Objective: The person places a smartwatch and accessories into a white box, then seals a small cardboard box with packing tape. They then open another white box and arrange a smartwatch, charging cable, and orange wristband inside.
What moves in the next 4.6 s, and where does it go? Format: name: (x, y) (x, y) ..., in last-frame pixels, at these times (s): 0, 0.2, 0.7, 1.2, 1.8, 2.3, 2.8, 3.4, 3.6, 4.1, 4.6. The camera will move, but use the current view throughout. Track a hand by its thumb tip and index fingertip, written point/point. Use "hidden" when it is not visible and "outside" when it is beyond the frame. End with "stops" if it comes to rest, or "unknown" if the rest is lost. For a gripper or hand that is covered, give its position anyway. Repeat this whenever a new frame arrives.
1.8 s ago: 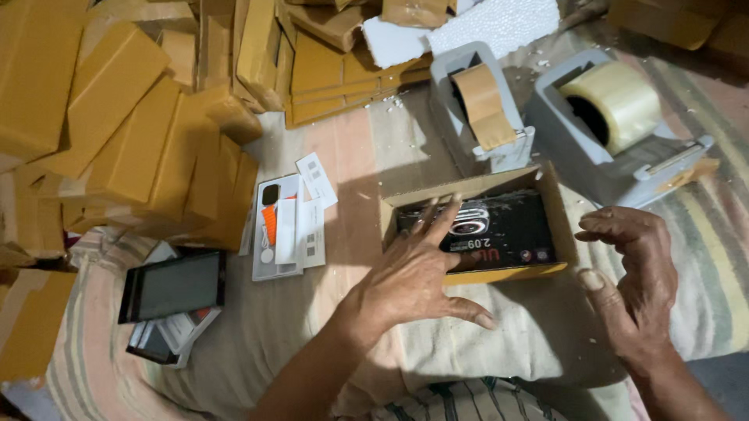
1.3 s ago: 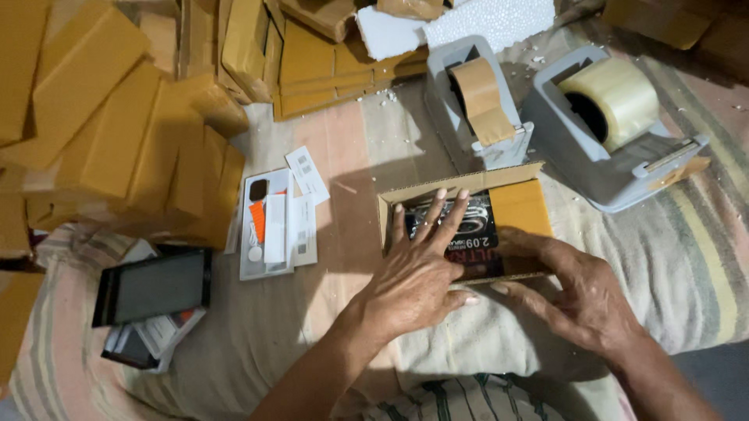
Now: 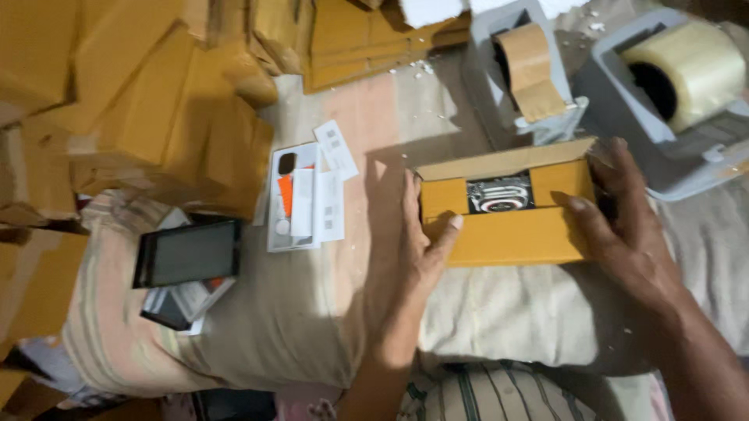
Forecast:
small brown cardboard box: (506, 210) (505, 213) (512, 235) (509, 230) (508, 232) (511, 234) (512, 237) (515, 239) (510, 237) (517, 236) (506, 230)
black smartwatch retail box: (501, 196) (500, 199) (502, 222) hidden hidden hidden hidden hidden hidden hidden hidden
left hand: (458, 216)/(411, 171) (457, 222)/(414, 177) (450, 226)/(431, 195) (444, 222)/(423, 184) (439, 217)/(416, 184) (451, 215)/(432, 180) (452, 218)/(441, 186) (450, 214)/(442, 190) (505, 204)/(490, 195) (502, 187)/(482, 195) (453, 186)/(445, 190)
right hand: (576, 199)/(618, 140) (577, 204)/(593, 161) (568, 213)/(584, 180) (550, 219)/(567, 177) (600, 208)/(604, 178) (590, 242)/(586, 254) (512, 230)/(528, 177) (525, 205)/(540, 185) (527, 203)/(540, 185) (529, 205)/(541, 192) (485, 216)/(503, 178)

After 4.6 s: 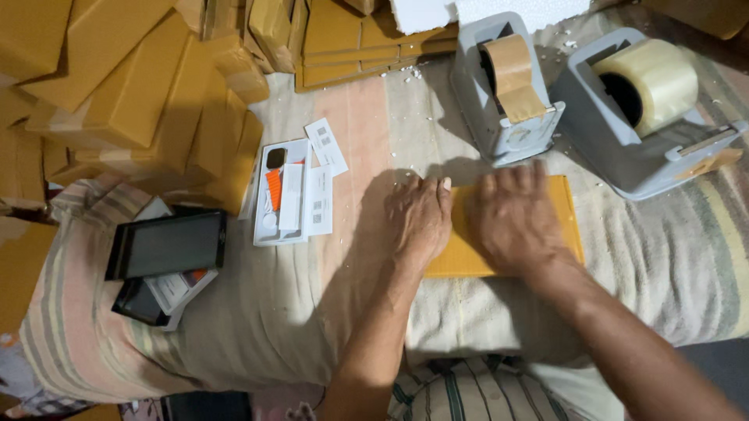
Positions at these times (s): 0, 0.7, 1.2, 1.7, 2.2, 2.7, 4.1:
small brown cardboard box: (491, 227) (497, 229) (501, 241) (475, 229) (473, 228) (497, 259) (557, 215)
left hand: (442, 183)/(434, 188) (438, 182)/(429, 191) (460, 227)/(411, 195) (429, 209)/(395, 195) (407, 205)/(390, 197) (455, 204)/(442, 165) (533, 167)/(525, 164)
right hand: (474, 209)/(490, 173) (498, 190)/(518, 178) (555, 222)/(598, 174) (515, 196)/(555, 161) (443, 217)/(452, 172) (498, 261)/(530, 218) (534, 109)/(553, 81)

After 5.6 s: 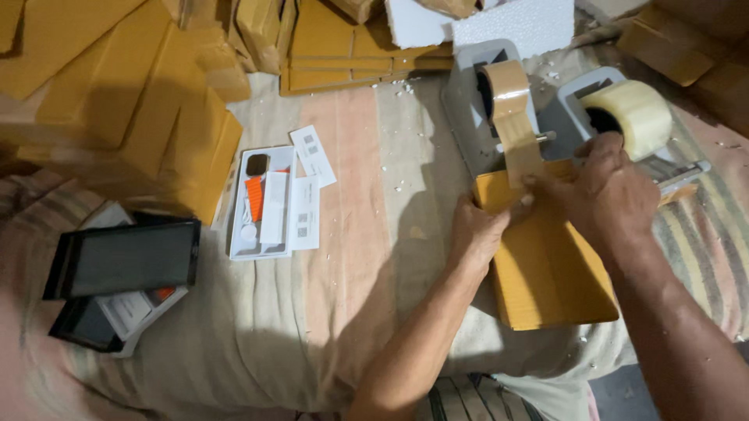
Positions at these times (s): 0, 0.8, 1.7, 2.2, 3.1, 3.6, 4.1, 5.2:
small brown cardboard box: (545, 248) (556, 210) (560, 233) (580, 292) (532, 288) (533, 284) (533, 278) (535, 271)
roll of brown packing tape: (503, 89) (515, 84) (522, 92) (521, 89) (515, 98) stops
left hand: (530, 199)/(514, 192) (555, 196)/(519, 162) (576, 265)/(512, 200) (587, 329)/(539, 252) (490, 224)/(470, 203) (485, 222)/(466, 201) (488, 225)/(479, 201) (489, 231)/(480, 204)
right hand: (531, 182)/(592, 151) (573, 184)/(593, 155) (594, 250)/(615, 199) (725, 274)/(621, 226) (572, 305)/(568, 257) (581, 309)/(572, 251) (571, 302)/(576, 252) (487, 352)/(519, 272)

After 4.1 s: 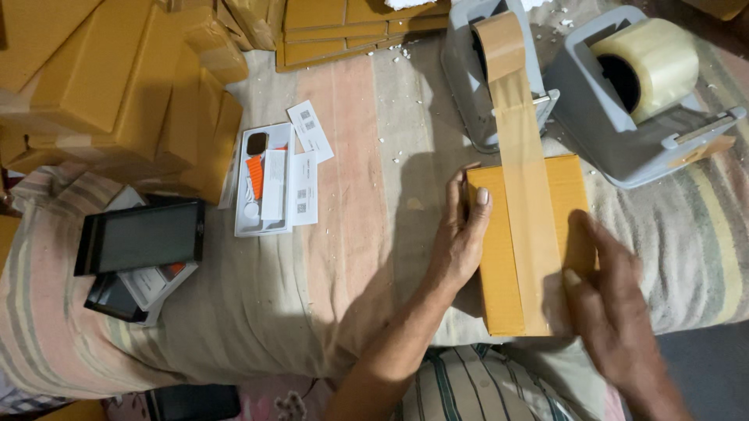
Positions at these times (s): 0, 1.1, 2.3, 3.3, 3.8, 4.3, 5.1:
small brown cardboard box: (532, 246) (533, 238) (543, 189) (550, 218) (560, 277) (549, 246) (545, 242)
left hand: (483, 192)/(478, 168) (484, 198)/(478, 171) (527, 197)/(504, 146) (514, 185)/(503, 201) (478, 299)/(496, 255) (501, 243)/(493, 195) (501, 238)/(473, 192)
right hand: (575, 270)/(585, 217) (479, 321)/(517, 240) (536, 171)/(600, 101) (620, 186)/(605, 187) (656, 251)/(618, 269) (605, 267)/(592, 209) (601, 254)/(593, 222)

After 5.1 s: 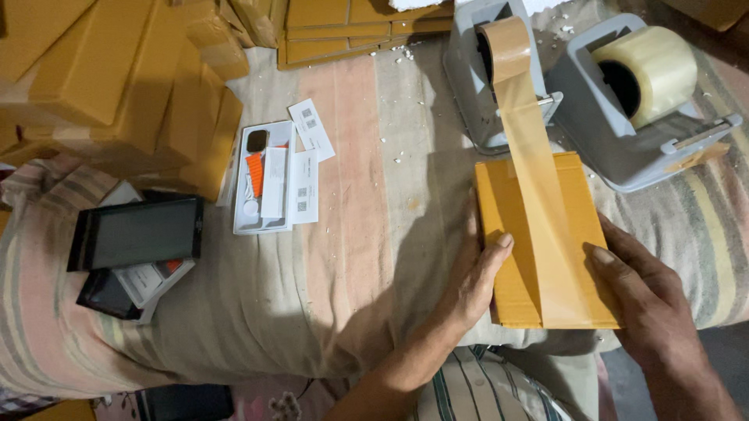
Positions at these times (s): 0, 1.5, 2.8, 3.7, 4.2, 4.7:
small brown cardboard box: (545, 242) (544, 235) (548, 235) (543, 245) (564, 253) (548, 253)
left hand: (503, 236)/(474, 191) (487, 155)/(490, 179) (493, 162)/(497, 178) (530, 125)/(526, 136) (535, 130)/(535, 139) (531, 135)/(522, 154)
right hand: (600, 254)/(592, 223) (537, 312)/(589, 236) (500, 375)/(542, 292) (530, 239)/(533, 216) (552, 245)/(551, 216) (535, 250)/(570, 231)

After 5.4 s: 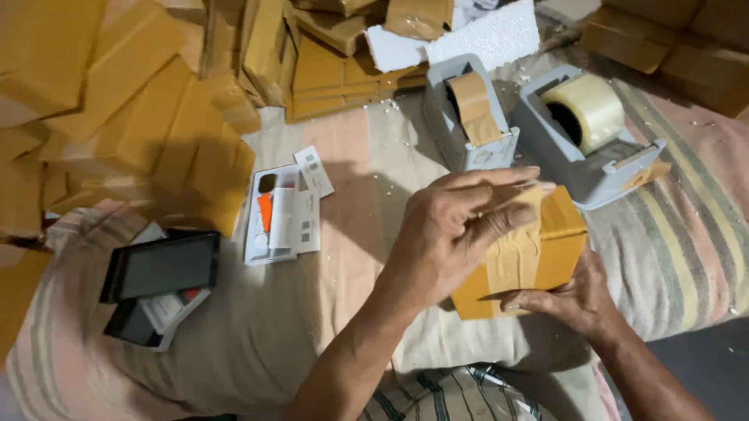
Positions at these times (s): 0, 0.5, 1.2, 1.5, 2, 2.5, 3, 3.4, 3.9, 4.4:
small brown cardboard box: (518, 255) (496, 258) (484, 280) (481, 281) (472, 280) (478, 256) (489, 252) (495, 266) (513, 280) (503, 266)
left hand: (528, 213)/(535, 191) (492, 231)/(492, 217) (516, 333)/(481, 274) (508, 313)/(490, 253) (536, 326)/(479, 257) (417, 299)/(398, 231) (367, 289)/(369, 252) (440, 240)/(415, 218) (428, 280)/(427, 242) (440, 239)/(427, 218)
right hand: (518, 297)/(526, 243) (488, 305)/(514, 242) (477, 299)/(525, 247) (474, 307)/(522, 247) (475, 303)/(503, 255) (489, 326)/(500, 256) (398, 285)/(399, 228) (507, 258)/(533, 214) (471, 258)/(500, 255) (557, 211)/(578, 203)

